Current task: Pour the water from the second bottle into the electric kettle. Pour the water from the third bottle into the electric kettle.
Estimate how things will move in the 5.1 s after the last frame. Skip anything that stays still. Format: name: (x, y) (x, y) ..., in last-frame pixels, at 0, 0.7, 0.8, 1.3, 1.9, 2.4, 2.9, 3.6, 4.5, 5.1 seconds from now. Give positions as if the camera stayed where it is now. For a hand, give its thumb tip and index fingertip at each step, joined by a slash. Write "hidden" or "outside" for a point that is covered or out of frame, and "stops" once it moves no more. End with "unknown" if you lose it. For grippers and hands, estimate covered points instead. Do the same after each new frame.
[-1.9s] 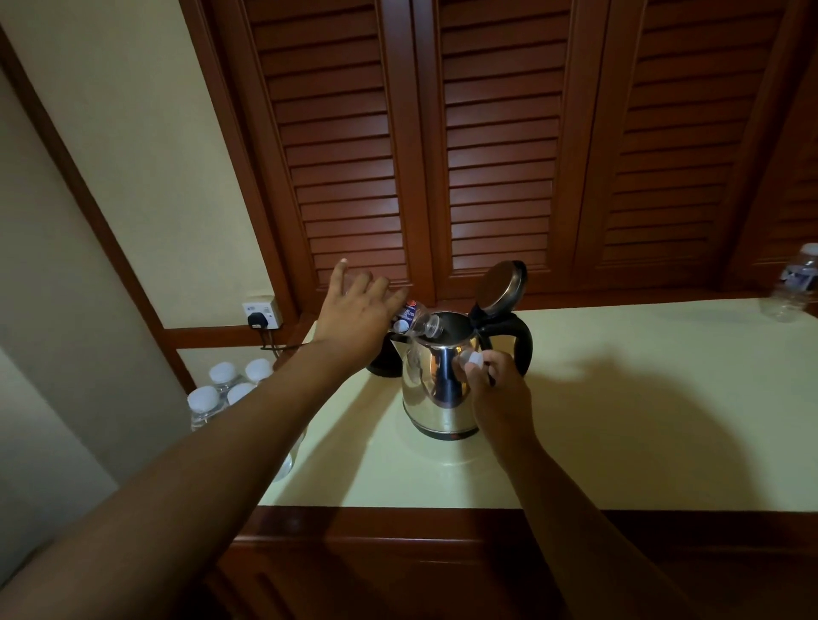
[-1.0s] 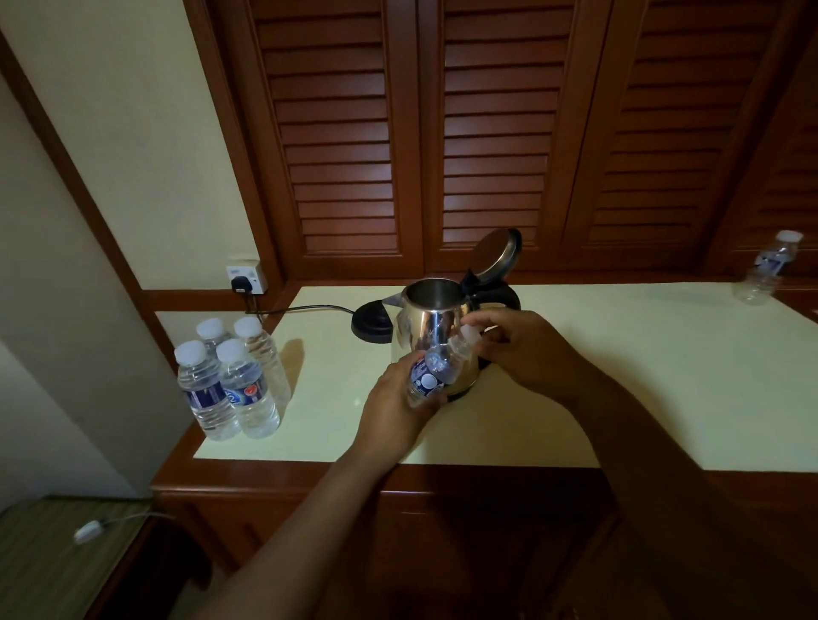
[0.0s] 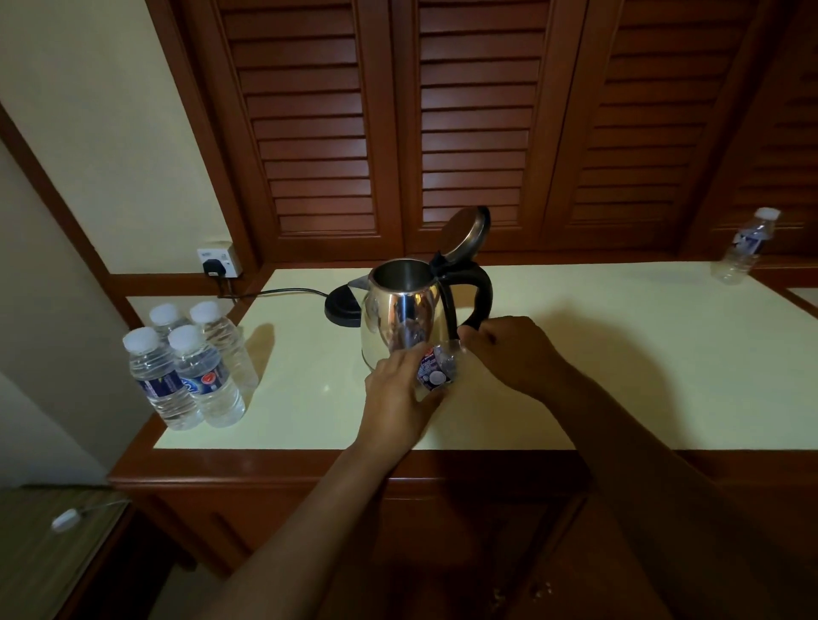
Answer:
blue-label plastic water bottle: (435, 369) (459, 368) (471, 361) (625, 324) (778, 270) stops
white bottle cap: (463, 341) (475, 327) (492, 319) (649, 293) (808, 238) (804, 231) stops
left hand: (448, 388)/(431, 345) (487, 386)/(476, 339) (491, 382)/(480, 336) (557, 392)/(541, 358) (767, 299)/(741, 281) (762, 290)/(750, 279) (746, 296)/(731, 285) (636, 343)/(616, 331) (261, 372)/(254, 356) (175, 310)/(154, 290)
right hand: (461, 325)/(486, 357) (459, 354)/(462, 342) (475, 343)/(479, 341) (629, 307)/(637, 310) (786, 251)/(787, 254) (786, 249)/(790, 247) (785, 253)/(791, 249) (673, 325)/(675, 314) (329, 368)/(324, 343) (191, 312)/(174, 284)

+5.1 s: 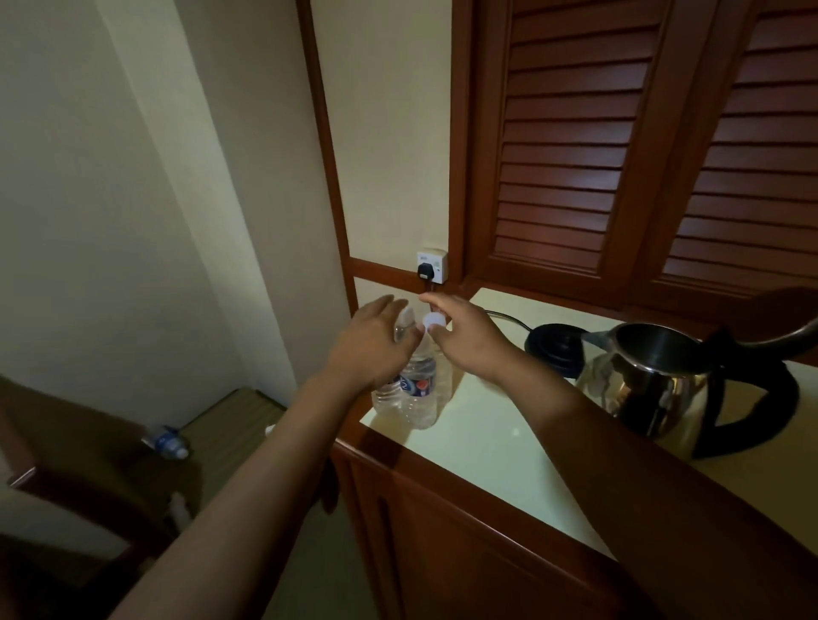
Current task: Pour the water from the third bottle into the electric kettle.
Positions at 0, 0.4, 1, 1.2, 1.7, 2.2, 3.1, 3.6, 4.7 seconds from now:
unlabeled clear plastic bottle: (441, 367) (437, 363) (512, 329) (536, 347) (548, 363) (562, 371) (576, 382) (583, 413) (590, 317)
white bottle cap: (435, 321) (435, 322) (522, 280) (549, 300) (566, 318) (586, 328) (710, 420) hidden hidden
left hand: (421, 319)/(406, 294) (421, 332)/(409, 304) (536, 339)/(512, 297) (556, 363)/(532, 333) (563, 375)/(545, 336) (575, 388)/(563, 350) (595, 403)/(585, 361) (600, 435)/(586, 392) (586, 337)/(596, 286)
right hand: (429, 322)/(421, 293) (435, 328)/(427, 315) (519, 288)/(515, 258) (545, 302)/(540, 278) (550, 303)/(570, 322) (580, 333)/(566, 307) (704, 407)/(704, 407) (695, 494)/(735, 480) (792, 381)/(758, 372)

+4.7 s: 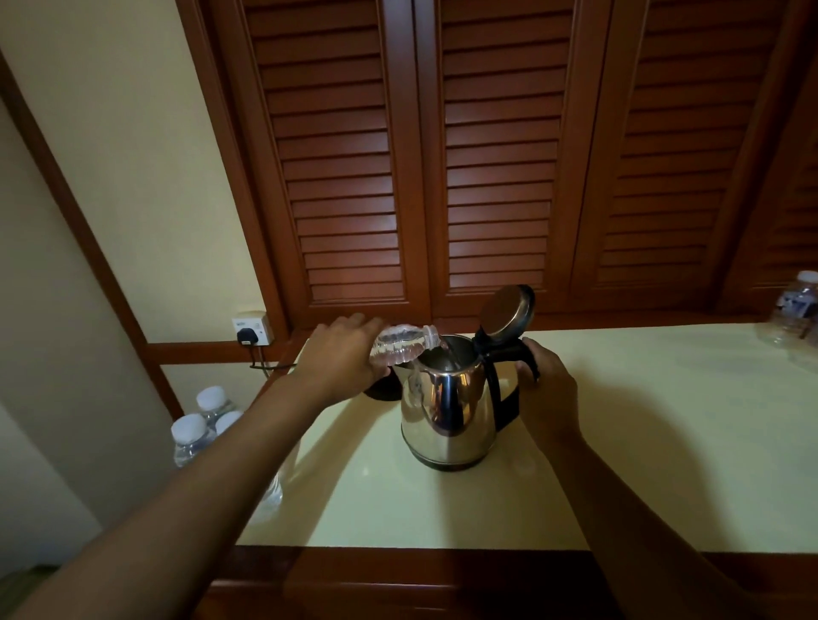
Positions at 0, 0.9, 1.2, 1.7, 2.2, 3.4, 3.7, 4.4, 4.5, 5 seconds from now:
unlabeled clear plastic bottle: (386, 346) (400, 323) (407, 314) (415, 311) (400, 332) (461, 452) (514, 450) (532, 452) (530, 445) (554, 441)
white bottle cap: hidden hidden hidden hidden hidden hidden (545, 406) (565, 410) (558, 402) (584, 416)
left hand: (391, 364)/(387, 318) (384, 335)/(420, 296) (393, 322)/(433, 292) (405, 318)/(444, 290) (402, 346)/(404, 298) (483, 479)/(463, 444) (538, 482)/(505, 428) (555, 470)/(531, 423) (554, 463)/(534, 416) (569, 464)/(538, 410)
right hand: (520, 354)/(507, 352) (518, 353)/(507, 352) (523, 355)/(508, 350) (522, 355)/(508, 351) (522, 356)/(509, 348) (521, 445)/(515, 428) (542, 405)/(526, 389) (539, 414)/(564, 423) (543, 411)/(539, 386) (570, 379)/(614, 420)

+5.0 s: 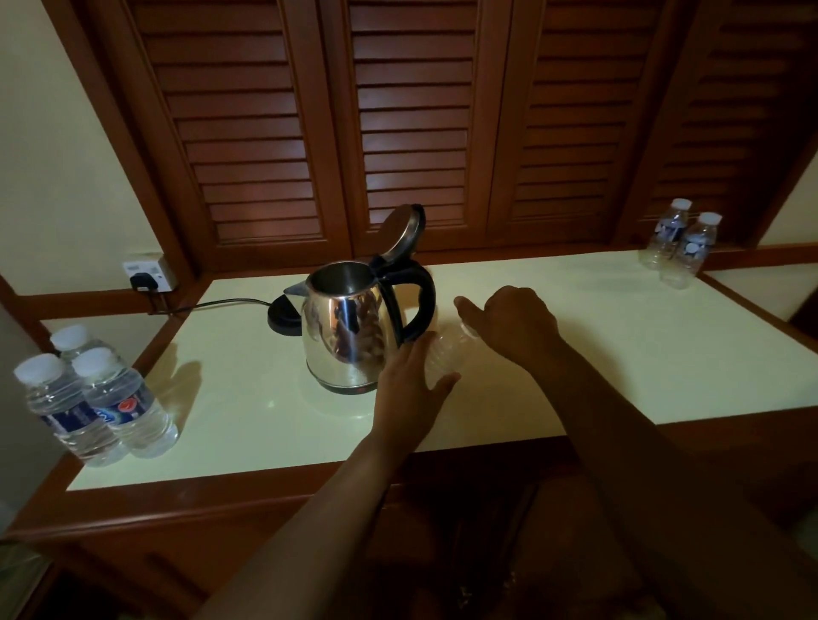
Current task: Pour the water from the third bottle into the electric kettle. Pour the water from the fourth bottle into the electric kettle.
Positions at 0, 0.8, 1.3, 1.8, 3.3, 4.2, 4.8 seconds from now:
unlabeled clear plastic bottle: (446, 354) (697, 217) (715, 196) (708, 198) hidden hidden hidden
blue-and-red-label plastic bottle: (127, 407) (127, 407) (127, 407) (127, 407) (127, 407) (154, 397) (201, 352)
white bottle cap: (469, 327) (707, 192) (726, 174) (718, 174) hidden hidden hidden
white bottle cap: (95, 362) (95, 362) (95, 362) (95, 362) (95, 362) (123, 351) (167, 296)
left hand: (458, 373)/(432, 328) (650, 268)/(624, 250) (660, 246)/(635, 238) (640, 250)/(630, 236) (116, 388)/(97, 366) (151, 409)/(107, 373) (205, 347)/(174, 325)
right hand: (458, 295)/(494, 329) (671, 259)/(667, 255) (655, 274)/(650, 263) (647, 274)/(643, 262) (212, 363)/(196, 342) (109, 358)/(110, 347) (130, 301)/(171, 304)

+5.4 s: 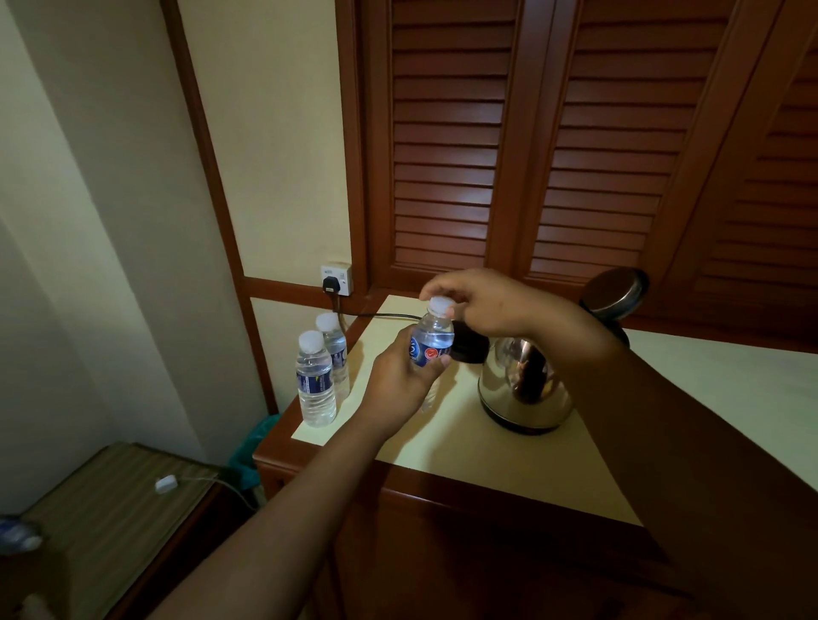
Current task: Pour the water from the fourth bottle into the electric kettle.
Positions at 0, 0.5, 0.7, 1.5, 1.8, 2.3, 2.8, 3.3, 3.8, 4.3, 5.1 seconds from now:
blue-and-red-label plastic bottle: (429, 353) (447, 348) (454, 346) (503, 359) (501, 346) (486, 312) (488, 289) (499, 280) (513, 278) (512, 276) (491, 375)
white bottle cap: (441, 306) (459, 290) (503, 293) hidden hidden hidden hidden hidden hidden hidden hidden
left hand: (445, 352)/(431, 324) (463, 347)/(447, 319) (472, 347)/(455, 318) (521, 360)/(505, 330) (520, 348)/(498, 317) (489, 326)/(488, 288) (492, 302)/(515, 270) (500, 300)/(533, 270) (515, 294)/(551, 266) (515, 293)/(552, 265) (512, 384)/(497, 354)
right hand: (439, 312)/(419, 298) (462, 296)/(441, 285) (503, 293)/(485, 279) (591, 444)/(598, 434) (586, 442)/(600, 422) (585, 443)/(596, 428) (585, 442)/(595, 429) (584, 444)/(592, 434) (585, 442)/(595, 428) (585, 444)/(594, 435) (595, 429)/(595, 419)

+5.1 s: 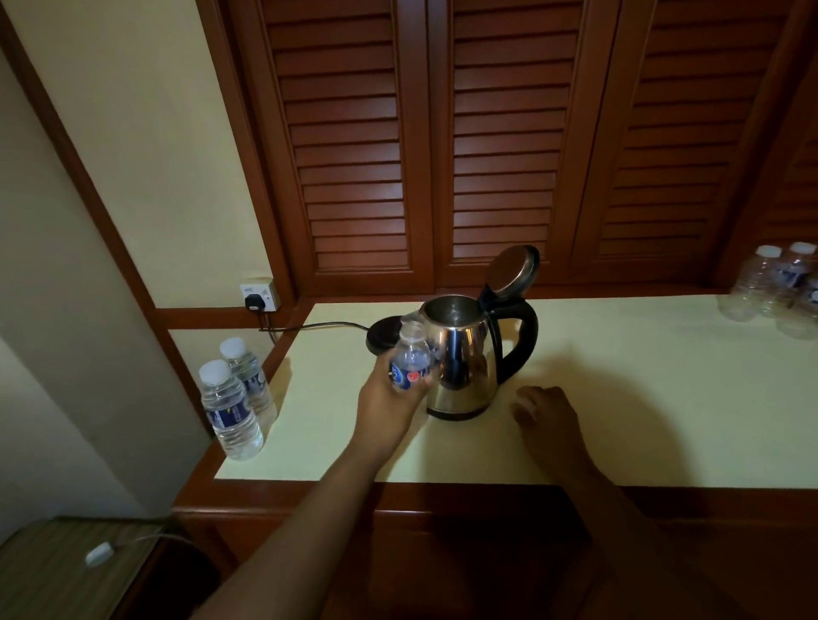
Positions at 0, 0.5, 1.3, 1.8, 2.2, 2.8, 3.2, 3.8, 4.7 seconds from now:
blue-and-red-label plastic bottle: (409, 371) (443, 399) (445, 395) (473, 390) (536, 381) (764, 304) (801, 288) (797, 293) (797, 293)
white bottle cap: hidden (463, 363) (466, 358) (493, 349) (559, 345) (774, 280) (807, 268) stops
left hand: (430, 375)/(412, 349) (462, 414)/(442, 380) (468, 407)/(445, 371) (496, 408)/(476, 370) (553, 409)/(533, 365) (698, 351)/(673, 326) (731, 341)/(698, 326) (737, 343)/(703, 324) (615, 392)/(595, 385)
right hand: (516, 402)/(517, 392) (461, 358)/(451, 355) (457, 357)/(473, 368) (486, 333)/(513, 372) (543, 347)/(543, 354) (758, 286)/(761, 283) (793, 275)/(801, 271) (769, 319)/(793, 306) (660, 380)/(655, 368)

